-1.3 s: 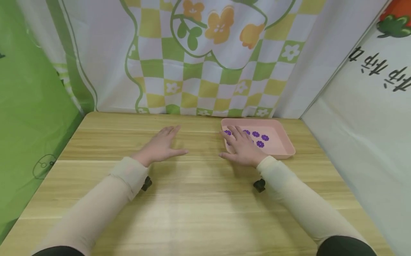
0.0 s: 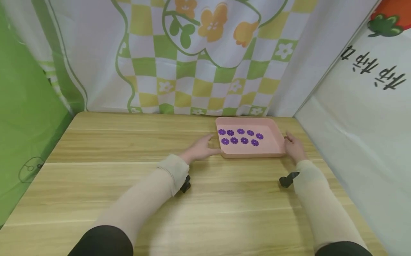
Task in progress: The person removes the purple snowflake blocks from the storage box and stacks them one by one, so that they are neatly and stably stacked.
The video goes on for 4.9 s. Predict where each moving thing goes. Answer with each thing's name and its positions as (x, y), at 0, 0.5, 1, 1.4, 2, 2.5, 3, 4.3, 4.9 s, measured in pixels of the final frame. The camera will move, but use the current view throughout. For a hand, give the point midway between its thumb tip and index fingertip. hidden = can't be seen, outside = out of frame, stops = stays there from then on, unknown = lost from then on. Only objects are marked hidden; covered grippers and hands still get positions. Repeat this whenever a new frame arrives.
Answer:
pink plastic tray: (250, 137) (249, 137) (236, 140) (225, 143) (207, 147) (196, 153) stops
purple snowflake block: (225, 142) (222, 141) (210, 144) (198, 147) (179, 152) (167, 158) stops
purple snowflake block: (222, 132) (220, 132) (207, 134) (196, 137) (178, 141) (167, 146) stops
purple snowflake block: (231, 132) (228, 133) (216, 135) (205, 138) (187, 142) (177, 147) stops
left hand: (220, 141) (223, 142) (209, 142) (196, 145) (174, 152) (161, 158) (159, 160) (171, 143) (170, 157)
right hand: (288, 133) (284, 140) (273, 142) (262, 144) (245, 149) (233, 151) (225, 155) (226, 156) unknown

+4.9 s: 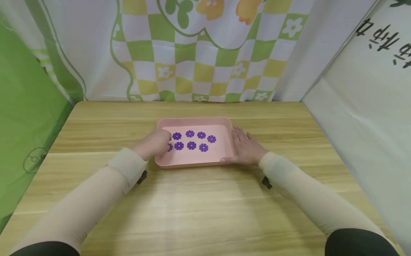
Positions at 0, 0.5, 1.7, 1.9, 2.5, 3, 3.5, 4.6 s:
purple snowflake block: (169, 147) hidden (171, 144) (169, 138) (145, 134) (137, 137) (138, 142) (134, 145)
left hand: (172, 145) (174, 146) (172, 140) (171, 136) (146, 131) (138, 136) (139, 140) (135, 142)

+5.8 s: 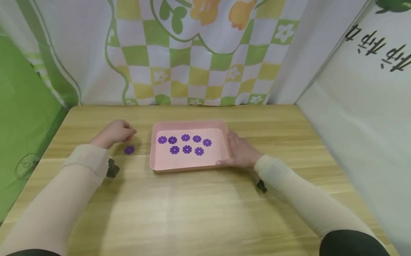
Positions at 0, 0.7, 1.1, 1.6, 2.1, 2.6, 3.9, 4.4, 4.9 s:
purple snowflake block: (162, 140) (162, 140) (162, 141) (164, 141) (165, 140) (166, 140) (131, 138) (127, 147) (128, 149)
left hand: (139, 135) (168, 132) (169, 135) (169, 133) (169, 139) (168, 136) (132, 136) (128, 145) (129, 147)

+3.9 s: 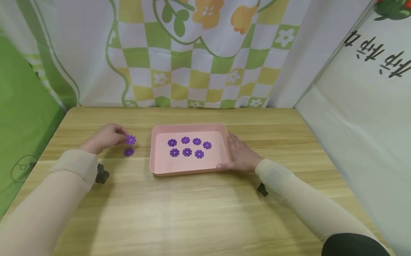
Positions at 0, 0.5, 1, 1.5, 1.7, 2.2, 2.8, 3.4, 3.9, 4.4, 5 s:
purple snowflake block: (130, 140) (126, 149) (127, 151) stops
left hand: (132, 138) (127, 147) (128, 149) (127, 148) (127, 148) (128, 147) (128, 146) (132, 147) (133, 147) (132, 148) (130, 142)

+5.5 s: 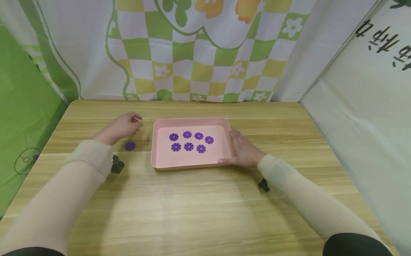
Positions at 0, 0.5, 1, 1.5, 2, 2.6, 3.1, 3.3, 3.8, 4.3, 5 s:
purple snowflake block: (173, 137) (173, 137) (173, 137) (174, 136) (174, 137) (173, 136) (167, 130) (161, 129) (142, 126) (130, 133) (128, 144)
left hand: (146, 122) (162, 119) (180, 129) (178, 135) (176, 138) (174, 134) (169, 128) (163, 127) (143, 124) (131, 131) (128, 140)

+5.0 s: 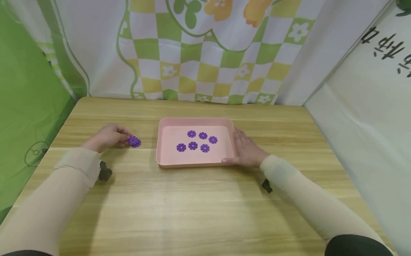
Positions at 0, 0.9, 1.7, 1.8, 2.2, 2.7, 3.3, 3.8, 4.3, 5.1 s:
left hand: (134, 137) (135, 138) (143, 143) (143, 143) (142, 143) (144, 142) (143, 144) (141, 139) (135, 124) (158, 119)

